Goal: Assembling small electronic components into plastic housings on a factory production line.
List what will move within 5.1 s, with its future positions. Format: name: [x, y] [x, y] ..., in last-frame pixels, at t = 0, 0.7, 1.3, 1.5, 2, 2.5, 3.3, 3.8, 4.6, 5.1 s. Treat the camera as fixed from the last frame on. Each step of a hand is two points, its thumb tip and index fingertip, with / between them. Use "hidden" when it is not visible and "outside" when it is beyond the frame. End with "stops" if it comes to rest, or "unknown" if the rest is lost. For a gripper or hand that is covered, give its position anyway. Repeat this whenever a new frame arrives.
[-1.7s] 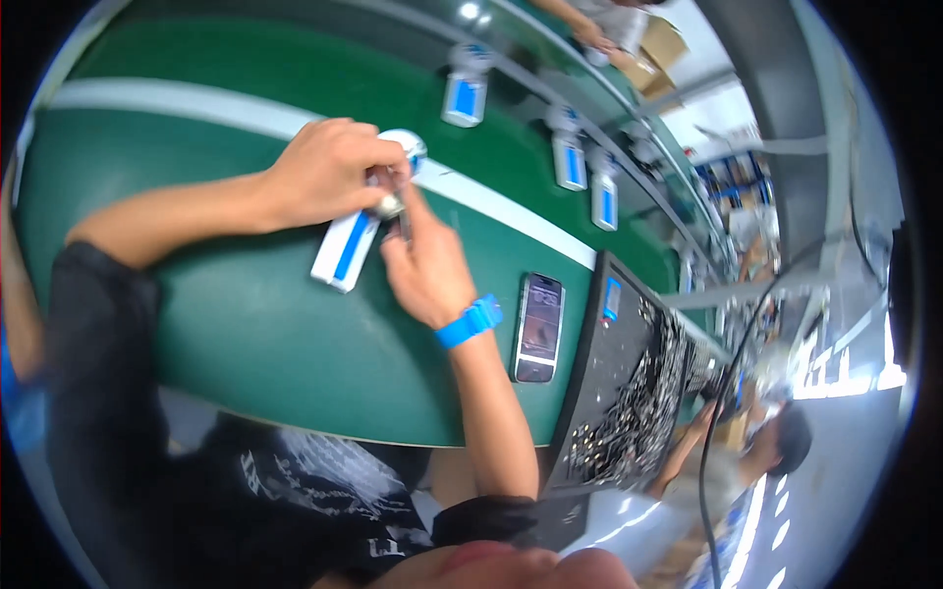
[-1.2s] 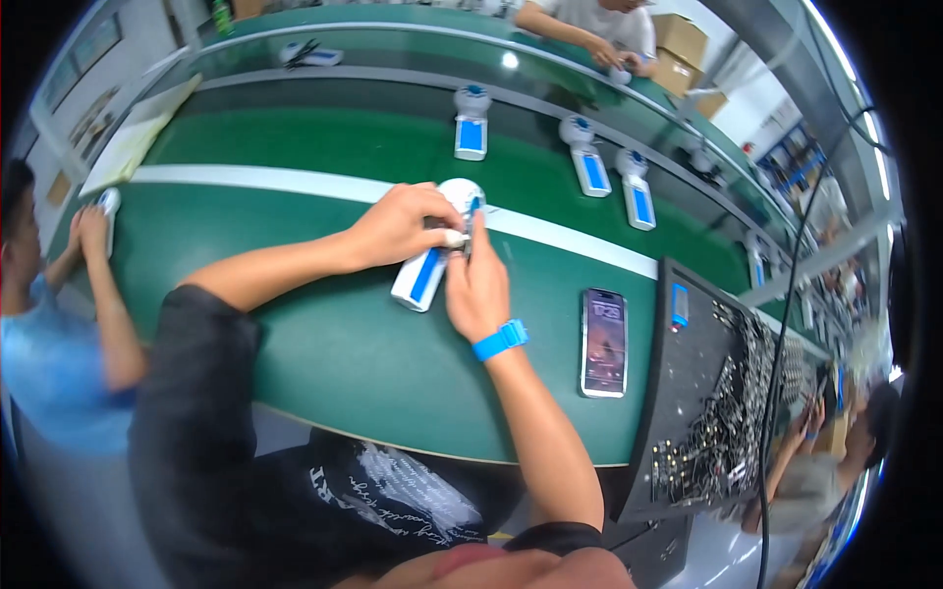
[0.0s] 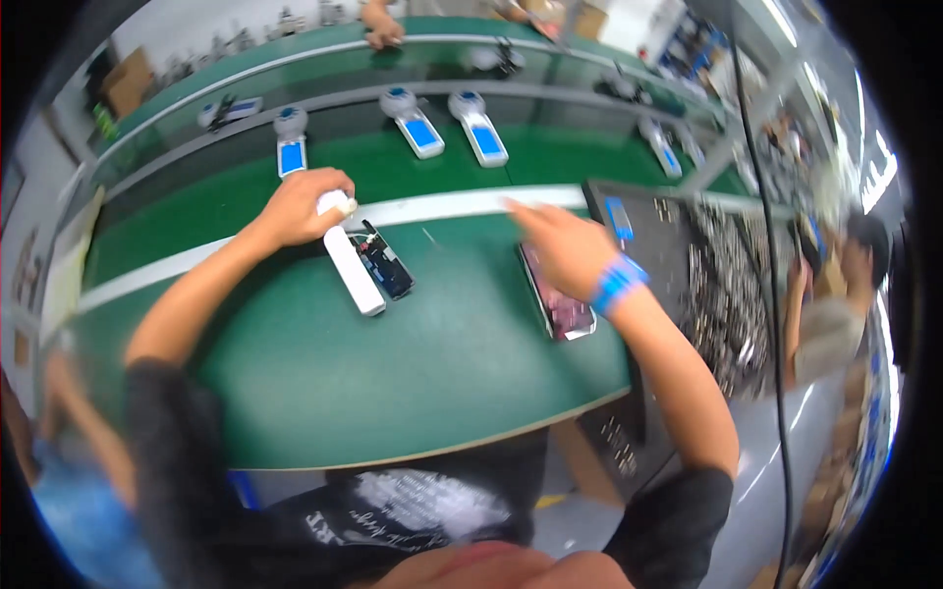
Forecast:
white handheld fan housing with blue battery: [348, 256] [313, 88] hidden hidden hidden hidden hidden hidden hidden hidden
white handheld fan housing with blue battery: [292, 144] [277, 155] [366, 237] [350, 243] [390, 207] [363, 209] [292, 287] [288, 303] [339, 212] hidden
white handheld fan housing with blue battery: [479, 130] [479, 130] [479, 130] [479, 130] [479, 130] [479, 130] [479, 130] [479, 130] [479, 130] [362, 168]
small black circuit board: hidden hidden hidden [590, 269] [407, 288] [429, 269] [417, 264] [411, 261] [349, 187] hidden
left hand: [347, 205]/[344, 189] [286, 145]/[267, 127] [397, 225]/[393, 188] [394, 238]/[402, 215] [372, 243]/[375, 234] [381, 259]/[382, 252] [389, 260]/[388, 255] [386, 265]/[382, 260] [329, 167]/[329, 167] [209, 159]/[196, 151]
right hand: [536, 244]/[515, 202] [700, 308]/[694, 298] [694, 262]/[689, 252] [591, 241]/[583, 219] [412, 274]/[416, 231] [419, 280]/[437, 213] [412, 251]/[405, 215] [405, 265]/[398, 220] [420, 239]/[420, 195] [406, 232]/[405, 208]

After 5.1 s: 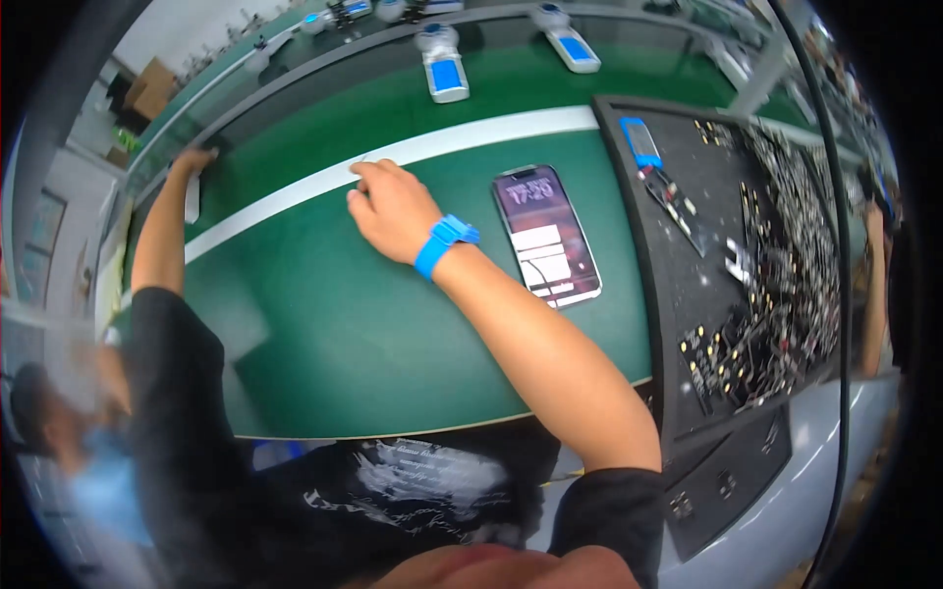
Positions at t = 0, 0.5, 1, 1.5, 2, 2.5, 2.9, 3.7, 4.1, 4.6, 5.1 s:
white handheld fan housing with blue battery: [205, 179] [195, 202] [292, 229] [276, 231] [335, 234] [359, 241] [389, 242] [340, 58] [293, 24] hidden hidden
white handheld fan housing with blue battery: [442, 66] [442, 66] [442, 66] [442, 66] [442, 66] [442, 66] [442, 66] [442, 66] [338, 94] [370, 180] [407, 206]
small black circuit board: [673, 206] [673, 206] [667, 177] [325, 197] [363, 187] [370, 199] [407, 201] hidden hidden hidden hidden
left hand: [193, 156]/[180, 152] [210, 197]/[197, 171] [320, 196]/[323, 177] [326, 195]/[335, 182] [375, 191]/[379, 182] [393, 196]/[389, 187] [410, 199]/[407, 193] [313, 42]/[310, 55] [345, 79]/[333, 83] [380, 156]/[381, 148] [373, 215]/[383, 191]
right hand: [342, 195]/[344, 166] [440, 99]/[422, 57] [670, 168]/[689, 169] [362, 199]/[361, 164] [403, 181]/[399, 133] [411, 198]/[403, 138] [438, 205]/[422, 149] [704, 221]/[693, 170] [729, 223]/[728, 189] [424, 149]/[426, 129] [430, 140]/[421, 131]

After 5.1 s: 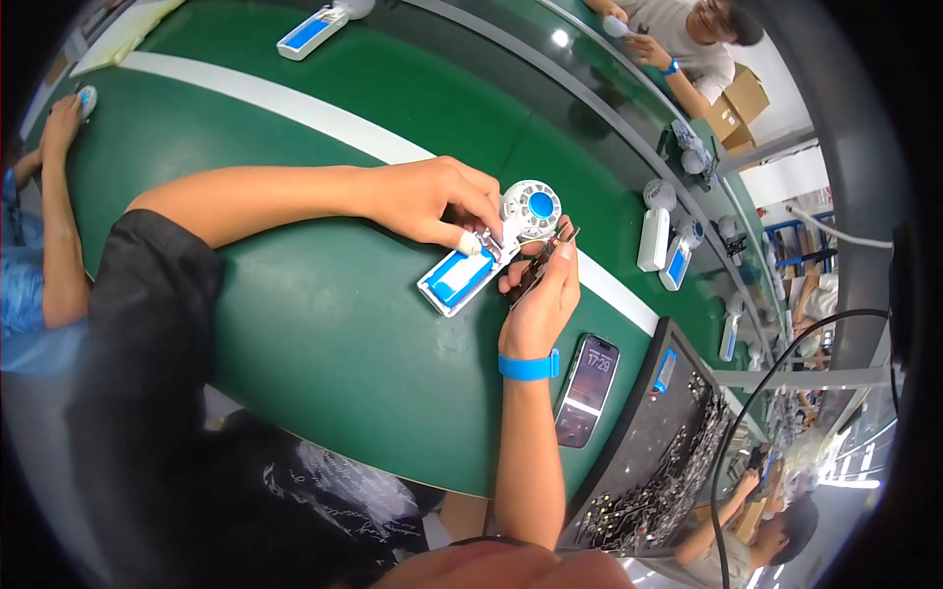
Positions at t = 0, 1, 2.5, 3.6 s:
white handheld fan housing with blue battery: [486, 253] [449, 240] [420, 225] [480, 247]
small black circuit board: [538, 265] [508, 232] [492, 221] [483, 229]
left hand: [472, 247]/[496, 236] [479, 218]/[485, 212] [461, 206]/[464, 200] [492, 191]/[501, 173]
right hand: [568, 243]/[557, 216] [508, 233]/[522, 192] [488, 227]/[502, 186] [499, 246]/[516, 198]

